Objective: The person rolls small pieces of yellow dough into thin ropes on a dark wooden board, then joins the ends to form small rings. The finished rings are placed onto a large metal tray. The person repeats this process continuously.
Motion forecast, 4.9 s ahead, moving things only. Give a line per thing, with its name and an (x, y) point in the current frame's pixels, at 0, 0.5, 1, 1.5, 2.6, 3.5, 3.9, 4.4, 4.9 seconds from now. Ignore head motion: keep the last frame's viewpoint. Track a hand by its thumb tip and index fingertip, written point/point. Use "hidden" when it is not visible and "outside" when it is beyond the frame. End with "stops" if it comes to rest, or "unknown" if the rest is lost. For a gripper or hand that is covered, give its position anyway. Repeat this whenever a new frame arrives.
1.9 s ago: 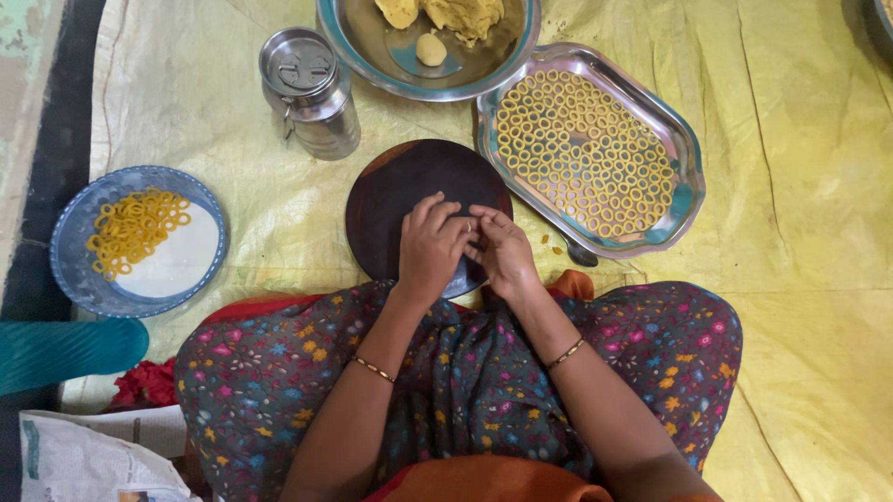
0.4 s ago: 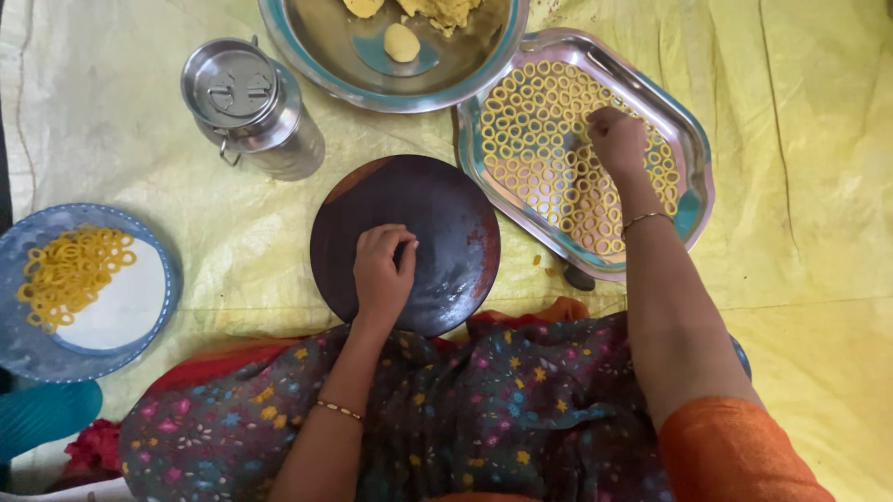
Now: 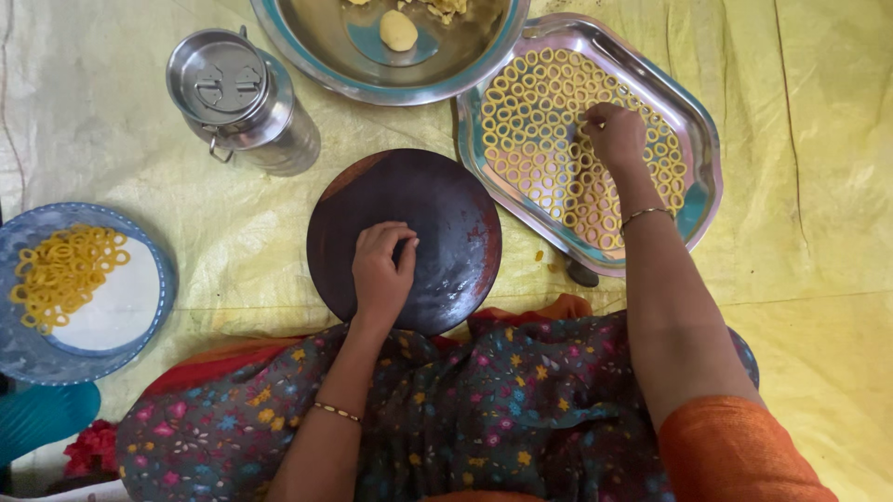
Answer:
smooth piece of yellow dough: (398, 31) (398, 31) (398, 31) (398, 31) (398, 31) (394, 25) (399, 130) (446, 246) (446, 246)
left hand: (413, 239)/(410, 236) (412, 241)/(411, 238) (413, 241)/(412, 238) (414, 242)/(411, 238) (410, 235)/(407, 231) (428, 237)/(415, 217) (425, 239)/(413, 221) (392, 278)/(391, 275) (450, 338)/(436, 321)
right hand: (588, 127)/(587, 117) (593, 119)/(586, 113) (609, 131)/(591, 126) (588, 140)/(585, 136) (508, 87)/(504, 77) (410, 40)/(417, 19) (421, 151)/(410, 104) (455, 276)/(461, 231) (475, 324)/(468, 302)

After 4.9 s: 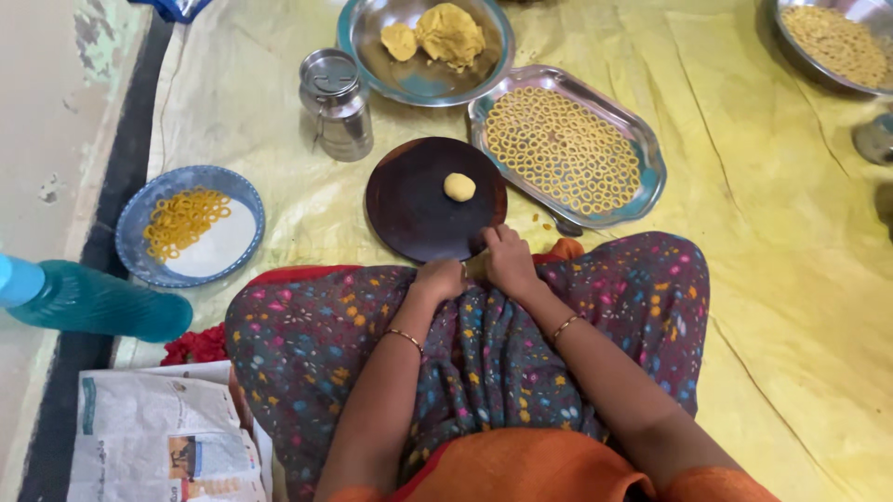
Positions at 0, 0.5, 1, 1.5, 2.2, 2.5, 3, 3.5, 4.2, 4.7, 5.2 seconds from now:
smooth piece of yellow dough: (459, 187) (459, 187) (459, 187) (459, 187) (455, 163) (454, 156) (452, 145) (442, 197) (437, 187) (445, 159) (446, 198)
left hand: (470, 285)/(458, 278) (471, 286)/(460, 285) (468, 283)/(453, 283) (459, 285)/(455, 289) (411, 191)/(398, 178) (414, 207)/(376, 191) (414, 211)/(380, 196) stops
right hand: (489, 253)/(484, 233) (490, 288)/(496, 287) (481, 283)/(493, 285) (478, 282)/(490, 281) (451, 153)/(462, 131) (437, 213)/(448, 182) (439, 109)/(461, 81) (434, 235)/(449, 199) (429, 218)/(443, 185) (433, 133)/(446, 105) (428, 247)/(438, 205)

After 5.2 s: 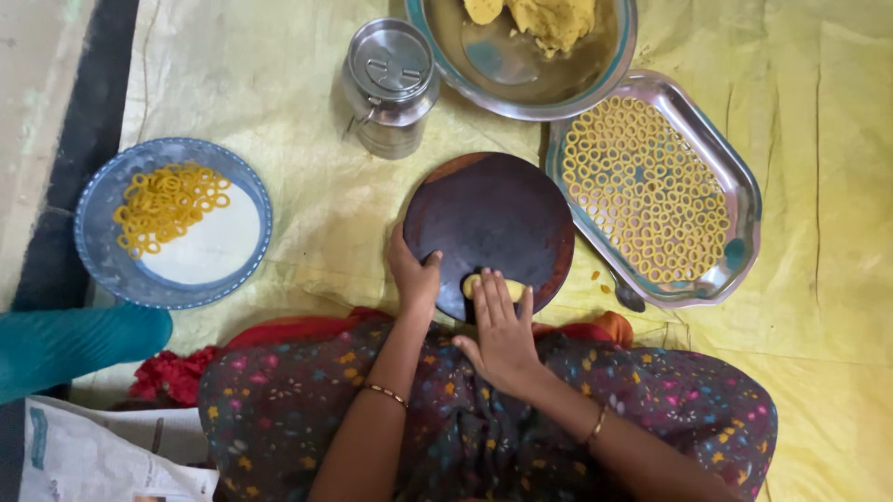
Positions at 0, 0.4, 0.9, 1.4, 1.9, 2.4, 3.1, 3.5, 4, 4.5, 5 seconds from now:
smooth piece of yellow dough: (494, 289) (498, 215) (495, 259) (497, 260) (475, 235) (478, 264) (479, 246) (478, 251) (474, 274) (473, 223) (474, 277)
left hand: (438, 256)/(399, 225) (442, 256)/(401, 226) (432, 248)/(395, 220) (500, 262)/(475, 220) (509, 232)/(485, 182) (514, 287)/(497, 229) (520, 248)/(507, 188) (519, 252)/(495, 197) (514, 312)/(511, 250) (528, 193)/(499, 141) (544, 322)/(534, 259)
right hand: (454, 334)/(479, 278) (481, 163)/(517, 121) (446, 289)/(471, 233) (517, 292)/(540, 250) (529, 261)/(549, 236) (541, 257)/(557, 233) (545, 256)/(559, 235) (546, 257)/(558, 235) (552, 257)/(564, 236) (551, 257)/(567, 234) (559, 255)/(566, 237)

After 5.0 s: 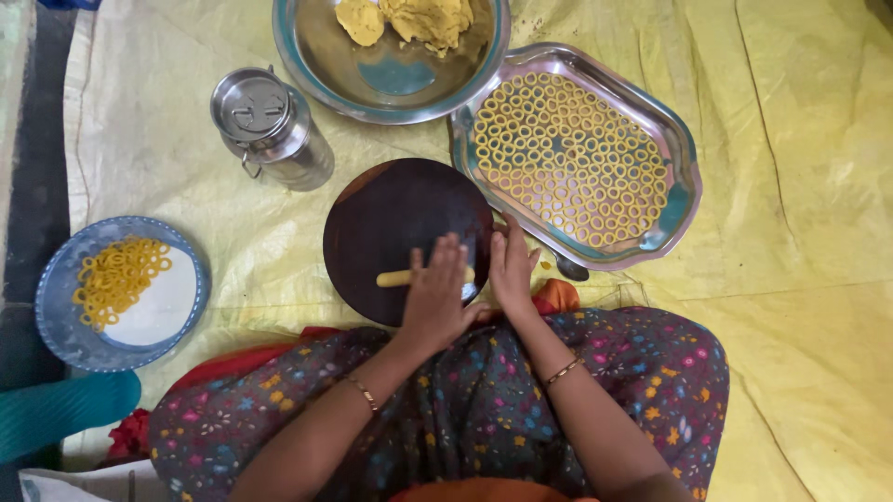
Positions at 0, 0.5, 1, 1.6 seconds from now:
smooth piece of yellow dough: (426, 276) (416, 243) (419, 280) (425, 277)
left hand: (488, 306)/(462, 246) (490, 215)/(460, 161) (494, 302)/(472, 244) (505, 303)/(485, 244)
right hand: (498, 236)/(506, 216) (523, 230)/(524, 215) (530, 228)/(530, 213) (542, 229)/(543, 216)

